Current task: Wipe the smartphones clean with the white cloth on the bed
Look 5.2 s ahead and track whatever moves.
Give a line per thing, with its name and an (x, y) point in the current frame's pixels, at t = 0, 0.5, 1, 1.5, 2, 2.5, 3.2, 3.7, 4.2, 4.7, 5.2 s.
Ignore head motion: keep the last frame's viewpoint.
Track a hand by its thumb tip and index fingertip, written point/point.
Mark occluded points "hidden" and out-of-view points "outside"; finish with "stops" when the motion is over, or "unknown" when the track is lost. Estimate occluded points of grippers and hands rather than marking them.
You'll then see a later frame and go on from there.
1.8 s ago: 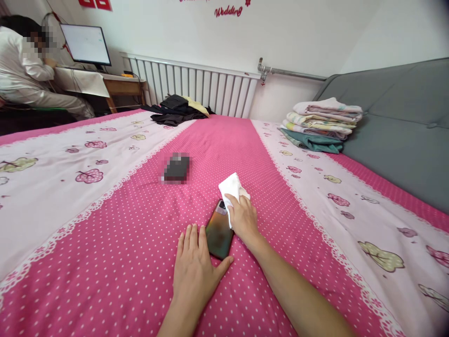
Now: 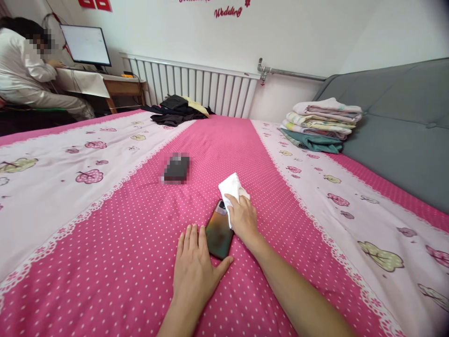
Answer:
white cloth: (232, 191) (232, 191) (220, 194) (205, 203) (229, 191) (236, 188) (202, 200) (217, 192) stops
left hand: (229, 254)/(202, 227) (229, 254)/(202, 227) (228, 254)/(201, 227) (216, 256)/(202, 230) (229, 253)/(201, 226) stops
right hand: (230, 206)/(226, 194) (230, 206)/(226, 195) (217, 212)/(211, 203) (204, 228)/(195, 218) (227, 207)/(225, 196) (235, 204)/(232, 191) (207, 224)/(201, 211) (219, 210)/(216, 198) stops

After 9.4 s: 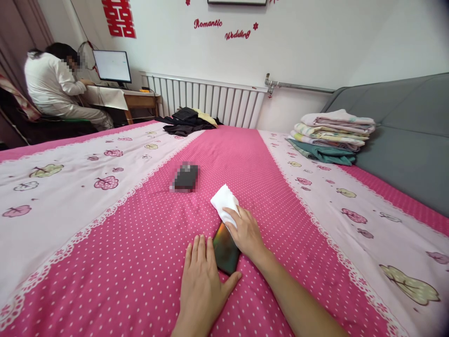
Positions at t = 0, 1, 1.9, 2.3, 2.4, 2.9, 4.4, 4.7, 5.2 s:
white cloth: (224, 203) (225, 203) (224, 203) (224, 203) (224, 203) (225, 203) (217, 232) (216, 250) (218, 235)
left hand: (235, 269)/(209, 239) (235, 269)/(209, 239) (234, 271)/(209, 240) (234, 270)/(209, 240) (234, 270)/(209, 241) (234, 270)/(209, 240) (231, 294)/(215, 255) (212, 332)/(206, 277) (136, 249)/(122, 228)
right hand: (228, 221)/(224, 209) (228, 222)/(224, 209) (228, 221)/(223, 209) (228, 222)/(223, 209) (228, 221)/(223, 209) (228, 221)/(223, 209) (218, 261)/(214, 243) (217, 289)/(211, 265) (208, 262)/(210, 239)

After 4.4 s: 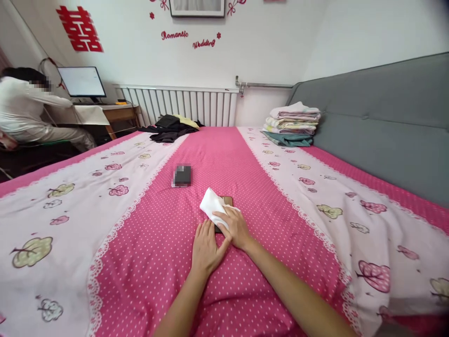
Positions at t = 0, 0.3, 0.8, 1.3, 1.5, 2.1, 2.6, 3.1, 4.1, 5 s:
white cloth: (213, 206) (215, 215) (214, 208) (214, 192) (214, 190) (214, 188) (211, 204) (211, 221) (217, 191) (235, 188)
left hand: (228, 237)/(215, 221) (220, 257)/(211, 234) (160, 227)/(145, 218) (159, 229)/(147, 221) (157, 231)/(147, 223) (154, 231)/(147, 224) stops
right hand: (217, 223)/(213, 213) (219, 236)/(213, 224) (211, 224)/(210, 212) (211, 203)/(211, 195) (211, 199)/(212, 191) (211, 199)/(212, 189) (215, 221)/(210, 211) (219, 239)/(211, 229) (219, 200)/(216, 192) (236, 182)/(234, 182)

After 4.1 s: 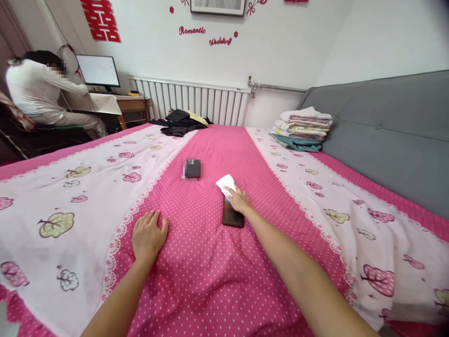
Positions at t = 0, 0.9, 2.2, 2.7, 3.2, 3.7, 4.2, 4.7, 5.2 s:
white cloth: (227, 185) (244, 184) (257, 174) (240, 180) (232, 189) (247, 179) (254, 174) (252, 168) (254, 169)
smartphone in brown case: (233, 212) (233, 212) (256, 180) (243, 183) (233, 182) (236, 177) (240, 173) (241, 177) (232, 179)
left hand: (164, 218)/(158, 212) (165, 218)/(157, 212) (238, 196)/(232, 197) (230, 197)/(227, 196) (227, 203)/(225, 204) (229, 198)/(229, 206) (235, 200)/(236, 207) (242, 209)/(244, 205) (235, 204)/(223, 196)
right hand: (228, 195)/(225, 187) (245, 179)/(243, 179) (258, 178)/(258, 164) (247, 190)/(236, 177) (248, 198)/(230, 187) (248, 183)/(246, 170) (249, 172)/(254, 167) (250, 174)/(257, 157) (252, 181)/(254, 161)

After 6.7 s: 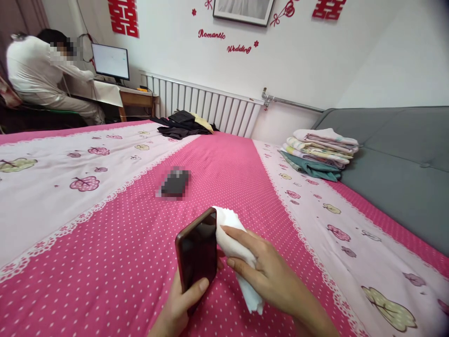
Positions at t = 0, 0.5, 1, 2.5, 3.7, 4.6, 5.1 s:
white cloth: (237, 247) (233, 250) (233, 250) (228, 249) (261, 231) (239, 228) (229, 240)
smartphone in brown case: (197, 258) (194, 256) (195, 256) (192, 255) (213, 252) (215, 260) (206, 253)
left hand: (207, 273)/(212, 254) (199, 265)/(205, 246) (202, 267)/(204, 247) (202, 265)/(208, 246) (219, 269)/(208, 233) (221, 281)/(203, 231) (217, 272)/(200, 232)
right hand: (231, 258)/(220, 230) (230, 265)/(217, 240) (235, 266)/(217, 244) (237, 270)/(216, 247) (264, 261)/(254, 227) (240, 241)/(230, 220) (229, 258)/(216, 234)

